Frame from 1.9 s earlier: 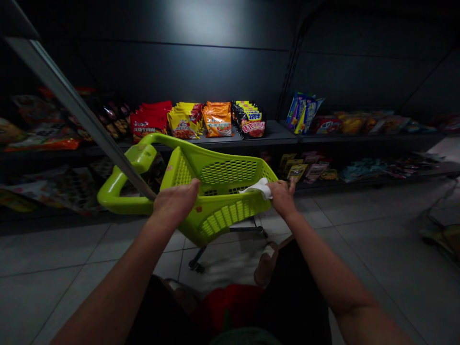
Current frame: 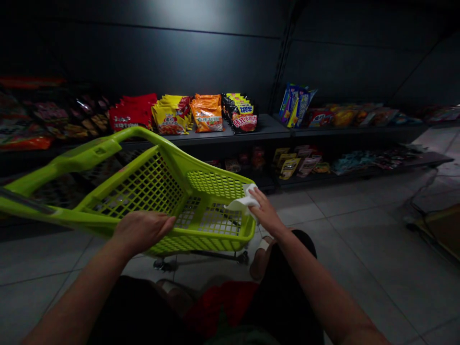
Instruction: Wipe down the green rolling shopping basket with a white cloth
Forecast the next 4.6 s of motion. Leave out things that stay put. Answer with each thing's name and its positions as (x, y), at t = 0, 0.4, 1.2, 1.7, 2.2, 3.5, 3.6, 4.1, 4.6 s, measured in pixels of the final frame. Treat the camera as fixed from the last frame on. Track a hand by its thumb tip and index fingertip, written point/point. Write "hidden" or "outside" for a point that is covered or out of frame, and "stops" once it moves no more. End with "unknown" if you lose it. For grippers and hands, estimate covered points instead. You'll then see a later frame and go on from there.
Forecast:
green rolling shopping basket: (178, 204) (182, 202) (188, 217) (190, 218) hidden (217, 212) stops
white cloth: (245, 200) (245, 231) (249, 226) (248, 228) (251, 204) (231, 155) (227, 154) (191, 225) (185, 293)
left hand: (173, 219)/(166, 227) (178, 214)/(168, 223) (160, 216)/(149, 228) (158, 215)/(155, 221) unknown
right hand: (250, 206)/(248, 191) (254, 242)/(251, 222) (256, 221)/(249, 203) (236, 204)/(233, 192) (251, 199)/(251, 193) (229, 148)/(224, 147) (224, 149)/(217, 146) (192, 241)/(176, 230) (196, 297)/(177, 305)

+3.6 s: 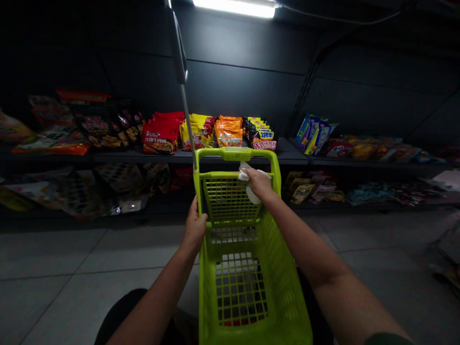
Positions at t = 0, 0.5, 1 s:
white cloth: (250, 182) (212, 256) (206, 343)
left hand: (207, 214)/(197, 193) (195, 201)/(194, 192) (203, 208)/(197, 186)
right hand: (248, 177)/(241, 173) (212, 276)/(197, 261) outside

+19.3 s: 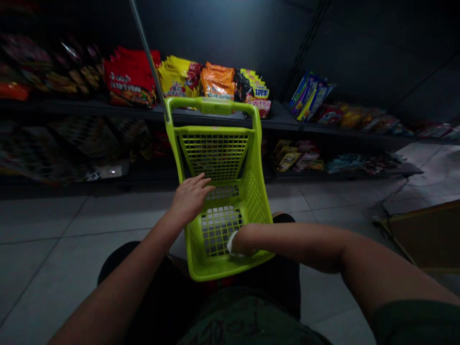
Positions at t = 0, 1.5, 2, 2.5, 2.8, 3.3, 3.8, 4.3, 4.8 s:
green rolling shopping basket: (221, 194) (219, 204) (222, 210) (222, 206) (223, 203) (226, 226) (217, 205) (213, 189) (218, 197)
white cloth: hidden (251, 179) (252, 182) (256, 188) (257, 187) (252, 164) (247, 143) (240, 131) (247, 134)

